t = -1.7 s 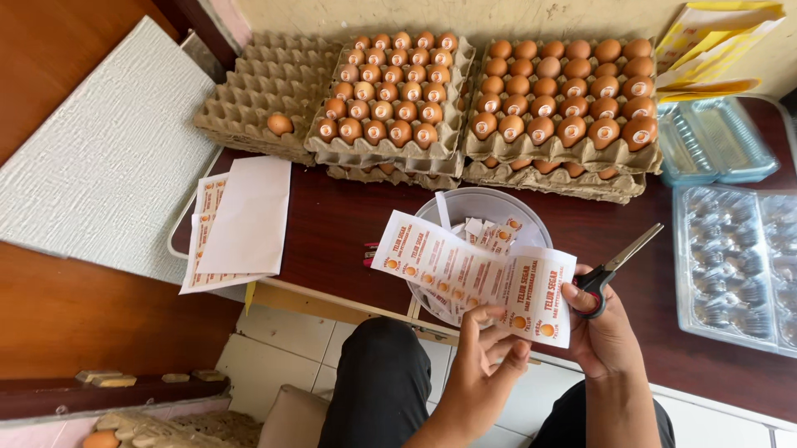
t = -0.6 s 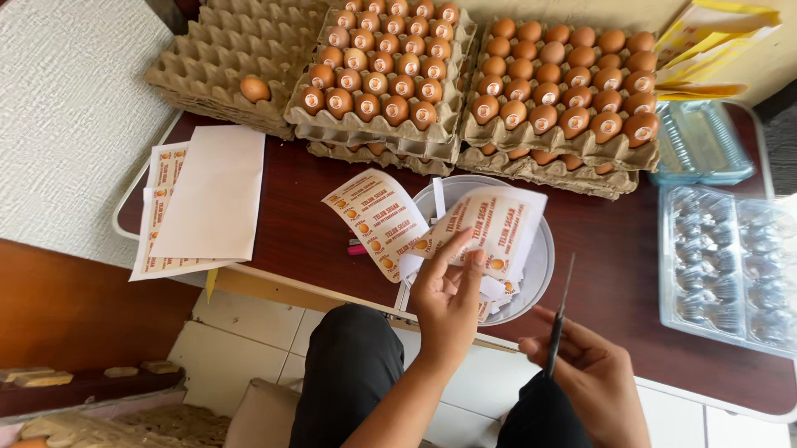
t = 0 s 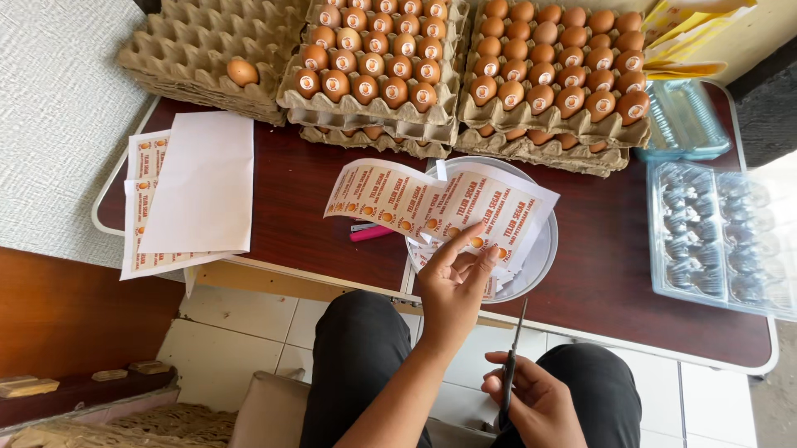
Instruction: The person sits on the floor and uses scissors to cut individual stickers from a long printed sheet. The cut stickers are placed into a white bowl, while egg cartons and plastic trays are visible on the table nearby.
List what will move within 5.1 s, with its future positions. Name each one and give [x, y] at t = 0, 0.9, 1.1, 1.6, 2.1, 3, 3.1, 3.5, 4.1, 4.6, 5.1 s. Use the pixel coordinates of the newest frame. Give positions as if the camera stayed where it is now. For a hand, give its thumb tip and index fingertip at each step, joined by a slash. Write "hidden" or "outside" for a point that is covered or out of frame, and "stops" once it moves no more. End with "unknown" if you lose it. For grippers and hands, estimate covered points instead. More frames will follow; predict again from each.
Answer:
black-handled scissors: [512, 357] [512, 328] [513, 318] [515, 308] stops
long printed sticker strip: [442, 208] [456, 235] [456, 220] [440, 196] [449, 212] stops
left hand: [494, 254]/[485, 228] [512, 274]/[508, 244] [521, 282]/[523, 253] [510, 276]/[501, 240] [510, 278]/[500, 241] [512, 280]/[502, 242] [512, 279]/[501, 242] [508, 277]/[497, 239] stops
right hand: [488, 381]/[485, 360] [497, 350]/[487, 330] [495, 345]/[486, 339] [504, 333]/[486, 322] [503, 332]/[484, 309] [506, 330]/[487, 310] [505, 330]/[488, 313] [505, 330]/[490, 318] [505, 332]/[490, 325] stops

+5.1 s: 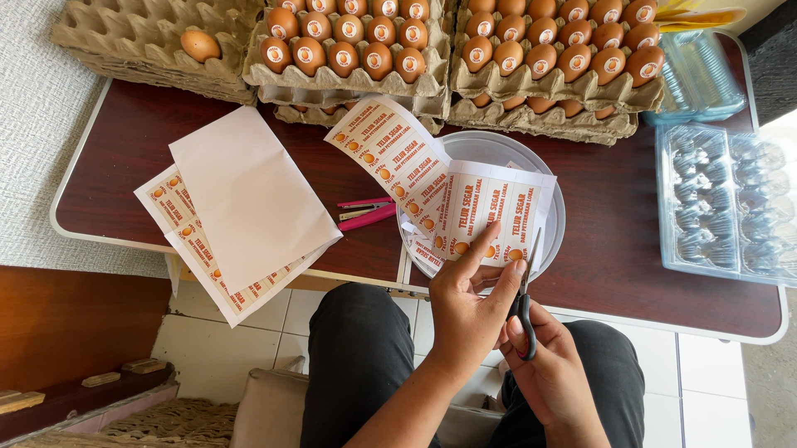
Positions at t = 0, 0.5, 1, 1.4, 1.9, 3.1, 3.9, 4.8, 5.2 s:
left hand: [518, 265]/[500, 225] [518, 266]/[500, 225] [518, 266]/[500, 225] [518, 266]/[500, 225] [508, 258]/[496, 229] [510, 258]/[507, 234] [514, 261]/[517, 240] stops
right hand: [511, 323]/[498, 315] [511, 323]/[497, 316] [509, 325]/[497, 314] [509, 327]/[497, 317] [504, 329]/[489, 309] [517, 309]/[502, 305] [523, 313]/[506, 302] [521, 314]/[504, 293] [520, 314]/[504, 293]

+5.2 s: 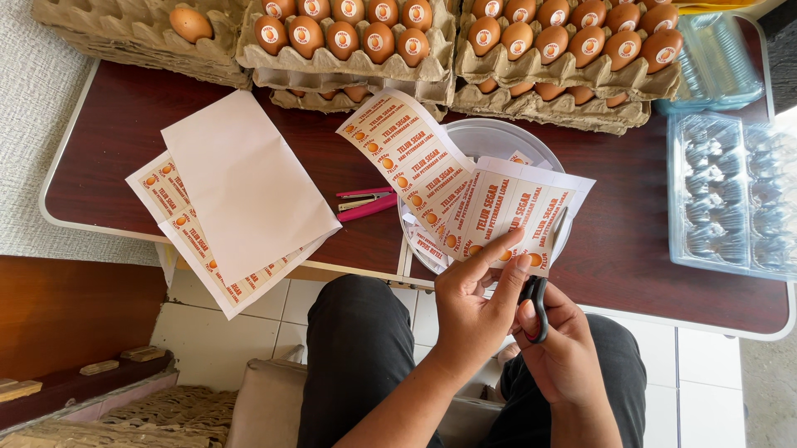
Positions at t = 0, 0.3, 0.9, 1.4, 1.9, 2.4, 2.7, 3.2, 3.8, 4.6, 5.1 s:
black-handled scissors: [537, 277] [537, 277] [536, 277] [536, 277] [538, 278] [556, 267] [567, 271] [564, 258] [571, 270] stops
long printed sticker strip: [458, 195] [458, 196] [456, 196] [456, 195] [455, 208] [461, 209] [465, 208] [460, 202] [468, 203] [469, 213] [470, 212]
left hand: [524, 260]/[522, 232] [523, 259]/[521, 231] [524, 260]/[521, 233] [522, 259]/[517, 230] [516, 254]/[508, 222] [528, 266]/[517, 229] [531, 267]/[525, 232] [525, 266]/[522, 234] [527, 270]/[524, 237] [530, 272]/[527, 236] [534, 276]/[531, 240]
right hand: [525, 309]/[509, 287] [525, 308]/[514, 300] [522, 307]/[510, 291] [519, 307]/[509, 290] [518, 306]/[508, 280] [539, 298]/[521, 284] [526, 301]/[529, 283] [524, 292]/[521, 272] [533, 302]/[530, 285] [540, 304]/[530, 286] [533, 305]/[529, 281]

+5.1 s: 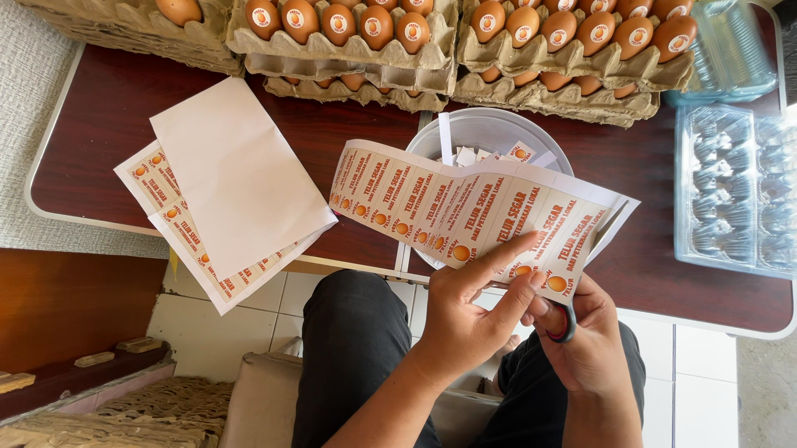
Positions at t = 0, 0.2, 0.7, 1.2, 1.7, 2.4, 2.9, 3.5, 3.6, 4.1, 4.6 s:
black-handled scissors: [579, 269] [577, 267] [577, 266] [578, 266] [577, 267] [578, 267] [585, 266] [585, 264] [584, 263] [581, 262] [538, 269]
long printed sticker strip: [471, 209] [471, 212] [472, 212] [474, 213] [474, 213] [472, 213] [473, 213] [474, 213] [473, 212] [469, 212] [445, 198]
left hand: [537, 276]/[535, 239] [540, 280]/[538, 241] [542, 279]/[539, 241] [542, 280]/[540, 243] [542, 281]/[538, 244] [538, 279]/[537, 242] [540, 281]/[540, 245] [540, 281]/[540, 247] [537, 279]/[538, 245] [533, 278]/[536, 245] [490, 244]/[490, 218]
right hand: [534, 305]/[531, 279] [533, 304]/[534, 283] [535, 301]/[533, 262] [535, 303]/[533, 266] [535, 303]/[534, 282] [534, 302]/[533, 286] [542, 304]/[539, 286] [547, 306]/[538, 286] [544, 303]/[536, 283] [539, 302]/[535, 286] [521, 299]/[504, 285]

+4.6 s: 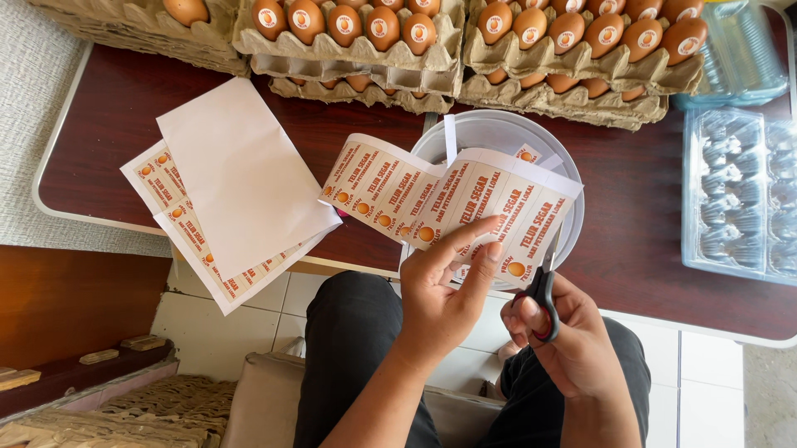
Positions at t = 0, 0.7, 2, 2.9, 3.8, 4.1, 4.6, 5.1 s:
black-handled scissors: [544, 275] [602, 226] [567, 233] [583, 231] [580, 238] [583, 238] [512, 275] [493, 285]
long printed sticker strip: [451, 203] [462, 199] [355, 307] [428, 224] [434, 223] [414, 261] [385, 260] [403, 244]
left hand: [496, 250]/[496, 224] [496, 256]/[496, 201] [375, 280]/[406, 266] [511, 325]/[454, 249] [535, 311]/[532, 265] [539, 298]/[531, 255] [468, 249]/[445, 214] [484, 243]/[465, 206]
right hand: [527, 305]/[509, 290] [563, 257]/[560, 227] [536, 262]/[518, 232] [541, 248]/[545, 234] [536, 258]/[540, 248] [536, 262]/[545, 247] [491, 311]/[493, 294] [482, 319]/[471, 304]

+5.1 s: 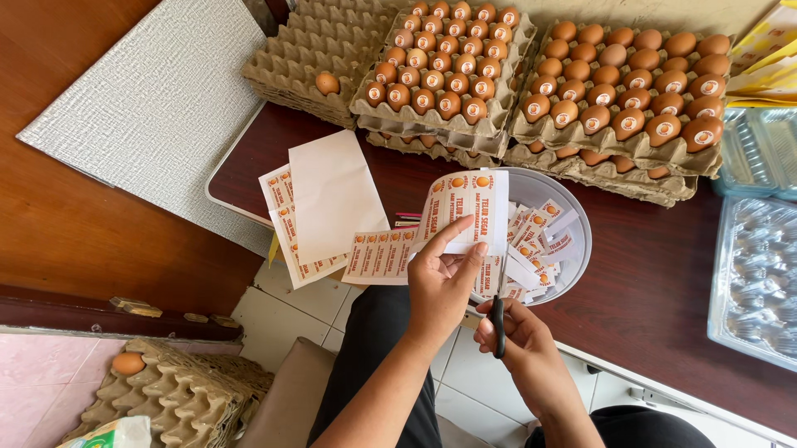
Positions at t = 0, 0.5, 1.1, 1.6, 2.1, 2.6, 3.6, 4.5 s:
left hand: [482, 248]/[474, 221] [490, 251]/[478, 221] [501, 266]/[494, 236] [501, 266]/[494, 236] [502, 264]/[493, 235] [498, 264]/[487, 231] stops

